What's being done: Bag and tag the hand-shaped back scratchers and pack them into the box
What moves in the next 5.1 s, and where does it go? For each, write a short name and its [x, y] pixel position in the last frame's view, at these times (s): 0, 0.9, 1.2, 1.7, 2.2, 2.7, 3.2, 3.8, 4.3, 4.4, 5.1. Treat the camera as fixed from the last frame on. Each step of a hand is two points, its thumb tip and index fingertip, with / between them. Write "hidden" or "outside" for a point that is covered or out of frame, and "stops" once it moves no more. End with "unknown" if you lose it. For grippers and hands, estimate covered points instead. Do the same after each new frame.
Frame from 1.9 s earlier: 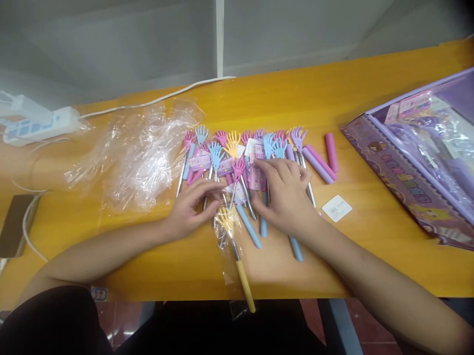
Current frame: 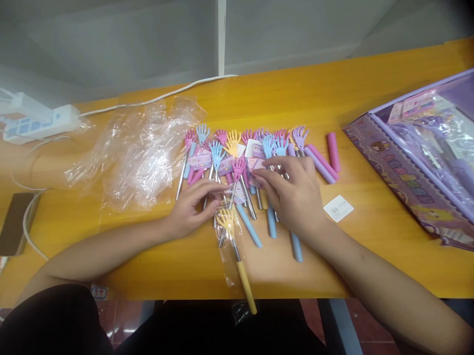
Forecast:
yellow back scratcher in clear bag: [238, 258] [239, 258] [239, 258] [239, 259] [241, 262] [245, 269] stops
pink header card tag: [258, 178] [256, 185] [255, 186] [257, 190] [252, 190] [244, 189] [238, 191] [239, 196] [239, 198] [239, 198] [238, 203]
left hand: [218, 203]/[230, 188] [217, 202]/[230, 188] [218, 203]/[230, 187] [217, 202]/[229, 187] [219, 208]/[230, 187] [217, 225]/[238, 192] [213, 221]/[240, 192] [211, 218]/[240, 190] [208, 214]/[237, 191] [207, 213]/[237, 191] [206, 211]/[237, 187]
right hand: [260, 178]/[254, 174] [259, 195]/[244, 191] [261, 194]/[244, 187] [264, 193]/[261, 195] [262, 199]/[260, 183] [254, 195]/[262, 195] [252, 191]/[253, 190] [253, 195]/[246, 192] [253, 199]/[242, 193] [252, 198]/[241, 194] [256, 203]/[241, 198]

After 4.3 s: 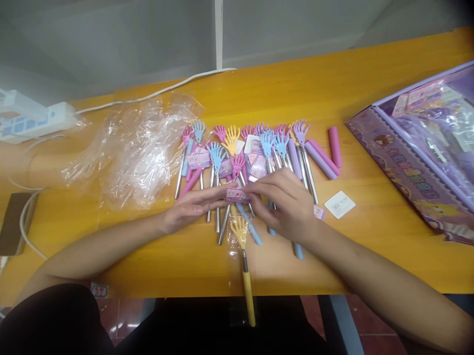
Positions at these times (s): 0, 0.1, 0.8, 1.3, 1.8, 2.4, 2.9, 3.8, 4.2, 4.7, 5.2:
yellow back scratcher in clear bag: [245, 268] [245, 268] [245, 265] [243, 264] [242, 259] [241, 265] [239, 265] [217, 263] [215, 263] [213, 260] [214, 263]
pink header card tag: [238, 195] [238, 195] [236, 201] [235, 202] [232, 197] [232, 204] [231, 202] [227, 203] [226, 203] [227, 195] [230, 203]
left hand: [205, 212]/[235, 188] [205, 211]/[235, 188] [204, 209]/[235, 184] [202, 207]/[234, 184] [197, 200]/[233, 176] [214, 204]/[226, 169] [226, 209]/[227, 206] [223, 203]/[223, 200] [220, 203]/[222, 199] [217, 197]/[220, 192] [220, 203]/[222, 200]
right hand: [252, 196]/[240, 190] [251, 195]/[240, 191] [256, 200]/[240, 196] [254, 203]/[233, 197] [251, 202]/[230, 188] [245, 204]/[231, 196] [245, 203]/[230, 190] [241, 217]/[223, 205] [241, 220]/[222, 211] [239, 232]/[222, 226] [275, 190]/[262, 194]

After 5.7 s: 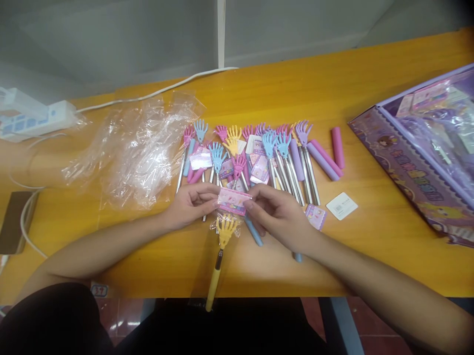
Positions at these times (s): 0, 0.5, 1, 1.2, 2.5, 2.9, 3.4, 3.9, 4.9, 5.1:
yellow back scratcher in clear bag: [218, 263] [222, 269] [220, 276] [219, 276] [230, 270] [232, 270] [219, 271] [243, 255] outside hidden
pink header card tag: [233, 202] [230, 210] [223, 218] [224, 220] [228, 210] [227, 209] [223, 212] [200, 188] [457, 73] [458, 81]
left hand: [222, 205]/[226, 198] [211, 199]/[224, 208] [231, 208]/[218, 222] [233, 212]/[224, 224] [230, 213]/[230, 212] [232, 222]/[231, 212] [228, 223]/[223, 214] [198, 179]/[196, 195] [205, 196]/[208, 212] [209, 197]/[209, 214]
right hand: [244, 201]/[249, 210] [236, 215]/[249, 225] [229, 221]/[246, 234] [230, 223]/[245, 235] [236, 212]/[250, 225] [236, 213]/[248, 226] [231, 229]/[247, 237] [235, 262]/[249, 263] outside [440, 161]/[436, 162]

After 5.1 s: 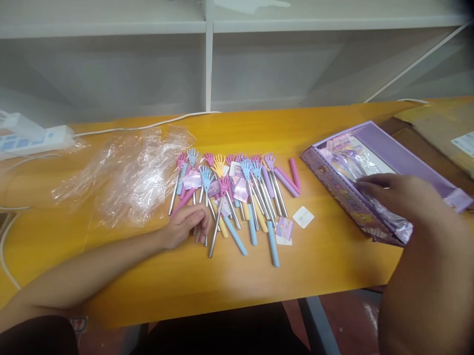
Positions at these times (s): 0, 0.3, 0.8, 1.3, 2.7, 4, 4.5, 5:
blue telescopic back scratcher: [250, 195] [250, 195] [250, 195] [257, 196] [206, 218] [205, 205] [202, 203] [206, 204]
blue handle sleeve: [252, 225] [252, 225] [252, 225] [252, 225] [252, 225] [254, 221] [270, 202] [264, 216]
left hand: [204, 211]/[203, 228] [204, 214]/[205, 231] [210, 217]/[207, 232] [210, 217]/[207, 233] [207, 220]/[214, 221] [199, 202]/[202, 206] [192, 198]/[197, 204] [196, 201]/[201, 205]
right hand: [359, 184]/[359, 185] [358, 174]/[359, 171] [248, 194]/[262, 204] [254, 198]/[266, 206] [237, 231]/[239, 244] [255, 221]/[266, 227] [269, 208]/[272, 212] [258, 217]/[259, 221]

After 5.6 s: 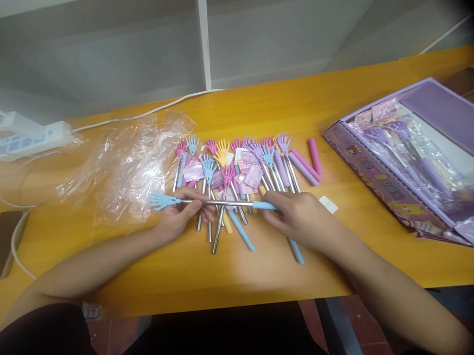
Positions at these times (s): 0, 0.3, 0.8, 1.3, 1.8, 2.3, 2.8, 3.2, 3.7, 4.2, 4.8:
blue telescopic back scratcher: [201, 202] [202, 202] [202, 199] [206, 197] [209, 206] [207, 213] [204, 209] [204, 212] [207, 226] [207, 231] [206, 235]
blue handle sleeve: [274, 206] [273, 208] [273, 206] [278, 198] [284, 201] [272, 214] [268, 205] [266, 210] [252, 226] [243, 232] [236, 237]
left hand: [199, 203]/[206, 201] [200, 205]/[207, 202] [197, 199]/[206, 197] [180, 190]/[200, 197] [188, 201]/[187, 222] [194, 208]/[196, 229] [184, 201]/[182, 224] [190, 201]/[179, 230] [194, 219]/[186, 240] [197, 226]/[188, 244] [201, 229]/[192, 248]
right hand: [267, 207]/[266, 209] [266, 208]/[271, 214] [265, 211]/[262, 207] [293, 187]/[286, 197] [301, 191]/[291, 201] [276, 204]/[272, 215] [287, 188]/[302, 214] [293, 194]/[298, 217] [277, 214]/[285, 232] [265, 222]/[272, 239] [254, 230]/[257, 247]

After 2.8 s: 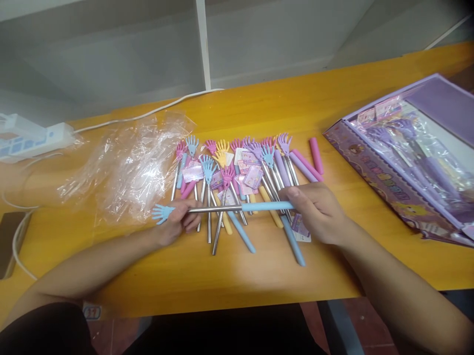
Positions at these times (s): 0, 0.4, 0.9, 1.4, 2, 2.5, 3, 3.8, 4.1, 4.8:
blue telescopic back scratcher: [203, 210] [203, 213] [206, 227] [206, 232] [205, 237] [203, 217] [201, 223] [223, 232] [222, 235] [261, 198]
blue handle sleeve: [267, 206] [265, 211] [251, 227] [243, 233] [236, 239] [230, 235] [229, 242] hidden hidden hidden
left hand: [183, 202]/[181, 225] [189, 202]/[178, 231] [193, 220]/[185, 241] [196, 227]/[187, 245] [200, 230]/[191, 249] [212, 241]/[210, 238] [206, 232]/[221, 227] [219, 242]/[221, 245] [219, 240]/[220, 234] [204, 205]/[203, 204]
right hand: [287, 189]/[302, 215] [293, 195]/[298, 218] [276, 216]/[285, 233] [265, 224]/[272, 240] [253, 231]/[257, 248] [231, 247]/[240, 246] [230, 253]/[237, 250] [252, 235]/[263, 243] [250, 244]/[259, 243] [315, 172]/[322, 197]

